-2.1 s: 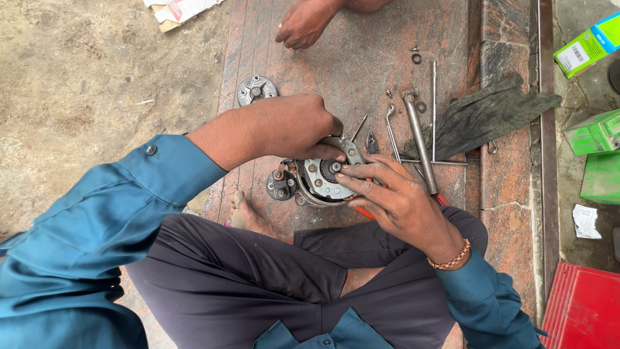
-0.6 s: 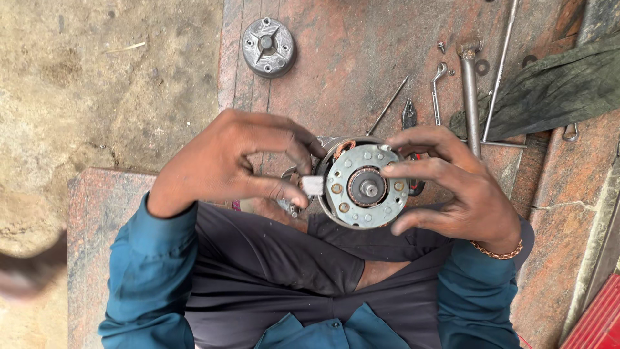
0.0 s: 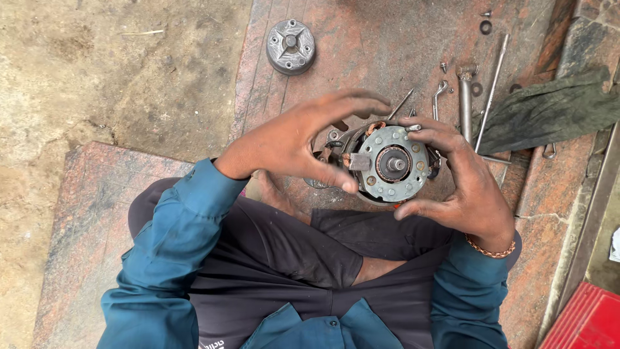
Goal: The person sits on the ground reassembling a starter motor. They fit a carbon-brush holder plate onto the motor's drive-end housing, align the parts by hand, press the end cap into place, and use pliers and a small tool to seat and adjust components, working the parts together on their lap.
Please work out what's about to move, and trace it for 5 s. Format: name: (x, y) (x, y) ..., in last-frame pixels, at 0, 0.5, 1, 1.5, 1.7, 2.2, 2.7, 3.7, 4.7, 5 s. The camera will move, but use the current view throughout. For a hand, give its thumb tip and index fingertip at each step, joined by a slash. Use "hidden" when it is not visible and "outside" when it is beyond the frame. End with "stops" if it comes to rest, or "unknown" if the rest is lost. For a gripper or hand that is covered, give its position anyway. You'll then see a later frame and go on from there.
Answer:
starter motor with brush holder plate: (380, 163) (384, 167) (386, 170) (388, 167) (389, 166) (386, 167) (386, 168) (384, 165) (369, 162) (365, 156)
left hand: (352, 195)/(384, 109) (350, 209)/(388, 126) (355, 213)/(389, 129) (359, 211)/(388, 124) (360, 212)/(390, 133) (358, 211)/(390, 136) (353, 212)/(390, 123) (352, 204)/(389, 125) (350, 172)/(377, 95) (281, 116)/(353, 90)
right hand: (396, 219)/(413, 136) (409, 224)/(418, 141) (419, 228)/(427, 147) (425, 230)/(430, 140) (425, 230)/(429, 138) (409, 224)/(425, 148) (404, 223)/(422, 148) (397, 226)/(409, 143) (385, 190)/(411, 114) (355, 187)/(425, 121)

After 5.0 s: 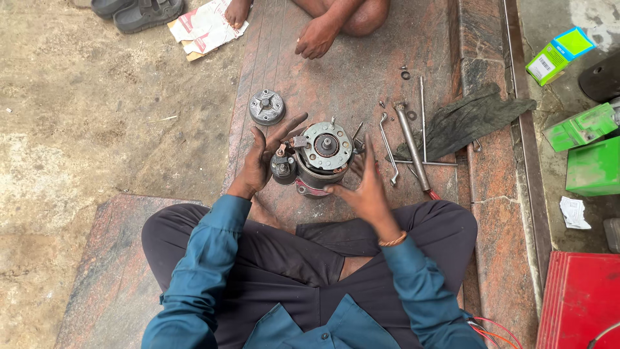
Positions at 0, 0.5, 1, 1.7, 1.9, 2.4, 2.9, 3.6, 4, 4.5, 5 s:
red-handled screwdriver: (424, 186) (424, 186) (424, 186) (424, 186) (424, 186) (424, 186) (424, 186) (424, 186) (424, 186) (424, 186) (435, 168)
left hand: (251, 129)/(306, 118) (274, 185)/(292, 150) (301, 178)/(285, 157) (319, 175)/(322, 161) (301, 148)/(293, 123) (272, 136)/(283, 122) (289, 140)/(297, 125) (343, 153)/(348, 127) (328, 162)/(316, 129) (327, 165)/(309, 107) (327, 165)/(310, 110)
right hand: (324, 190)/(368, 135) (358, 132)/(339, 106) (372, 129)/(365, 125) (372, 202)/(372, 194) (346, 221)/(349, 212) (408, 169)/(410, 165) (402, 168)/(414, 157) (401, 194)/(411, 177) (403, 187)/(403, 181) (414, 194)/(425, 193) (406, 183)/(401, 183)

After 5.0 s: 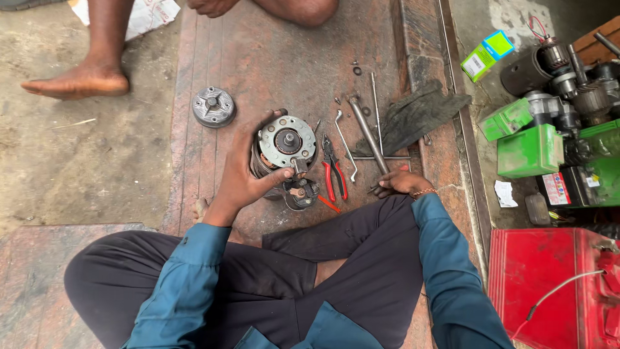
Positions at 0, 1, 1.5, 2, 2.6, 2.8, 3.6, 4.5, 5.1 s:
red-handled screwdriver: (403, 170) hidden hidden hidden hidden (408, 166) (375, 173) (331, 172) (317, 166)
left hand: (294, 174)/(270, 114) (307, 194)/(290, 138) (293, 174)/(263, 144) (288, 176)/(259, 109) (290, 173)/(259, 109) (293, 169)/(274, 113) (295, 163)/(294, 128) (295, 159)/(301, 129) (298, 160)/(303, 129)
right hand: (366, 179)/(360, 179) (319, 152)/(316, 135) (301, 172)/(293, 124) (301, 164)/(295, 120) (298, 164)/(295, 117) (353, 143)/(351, 111) (339, 190)/(327, 179) (326, 180)/(317, 180) (328, 177)/(329, 184)

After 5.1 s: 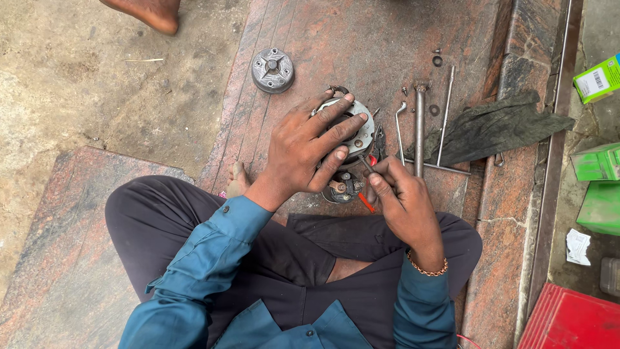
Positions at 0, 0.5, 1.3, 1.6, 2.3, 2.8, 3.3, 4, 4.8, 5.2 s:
red-handled screwdriver: (370, 170) (368, 168) (371, 169) (366, 171) (361, 174) (361, 171) (369, 165) (354, 156) (351, 159) (348, 160)
left hand: (346, 149)/(361, 117) (345, 149)/(362, 123) (344, 147)/(359, 109) (345, 150)/(361, 128) (351, 155)/(363, 131) (346, 152)/(361, 128) (349, 149)/(365, 122) (329, 180)/(314, 155) (343, 181)/(336, 167) (346, 178)/(332, 169)
right hand: (373, 174)/(372, 181) (372, 171)/(367, 176) (379, 177)/(374, 184) (370, 174)/(367, 186) (366, 176)/(361, 184) (364, 174)/(356, 177) (370, 162)/(365, 175) (357, 160)/(351, 169) stops

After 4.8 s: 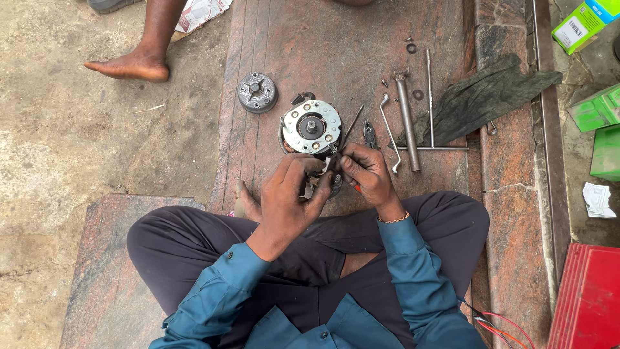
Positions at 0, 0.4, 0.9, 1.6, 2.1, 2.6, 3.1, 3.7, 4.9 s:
left hand: (330, 178)/(319, 166) (333, 174)/(317, 168) (334, 172)/(324, 170) (333, 165)/(319, 148) (336, 161)/(319, 141) (316, 163)/(314, 154) (316, 166)/(316, 157) (321, 167)/(319, 162) (329, 165)/(309, 162)

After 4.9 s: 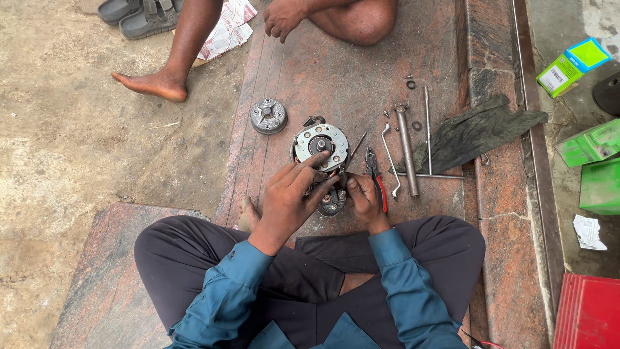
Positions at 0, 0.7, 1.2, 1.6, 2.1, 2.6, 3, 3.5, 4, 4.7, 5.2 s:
red-handled screwdriver: (345, 178) (343, 180) (342, 180) (340, 182) (341, 185) (382, 189) (378, 189) (362, 204) (366, 207) hidden hidden
left hand: (333, 183)/(315, 179) (331, 181)/(314, 181) (327, 185)/(312, 182) (329, 189)/(312, 185) (328, 188)/(318, 180) (323, 183)/(287, 150) (316, 182)/(288, 140) (309, 184)/(288, 133) (319, 185)/(289, 135) (325, 182)/(302, 142) (327, 183)/(322, 158)
right hand: (346, 175)/(338, 187) (342, 174)/(342, 182) (343, 179)/(330, 186) (344, 185)/(339, 192) (347, 196)/(345, 202) (387, 184)/(382, 208) (376, 187)/(372, 209) (359, 207)/(365, 200) (371, 211)/(369, 202) (338, 180)/(333, 169) (353, 173)/(349, 167)

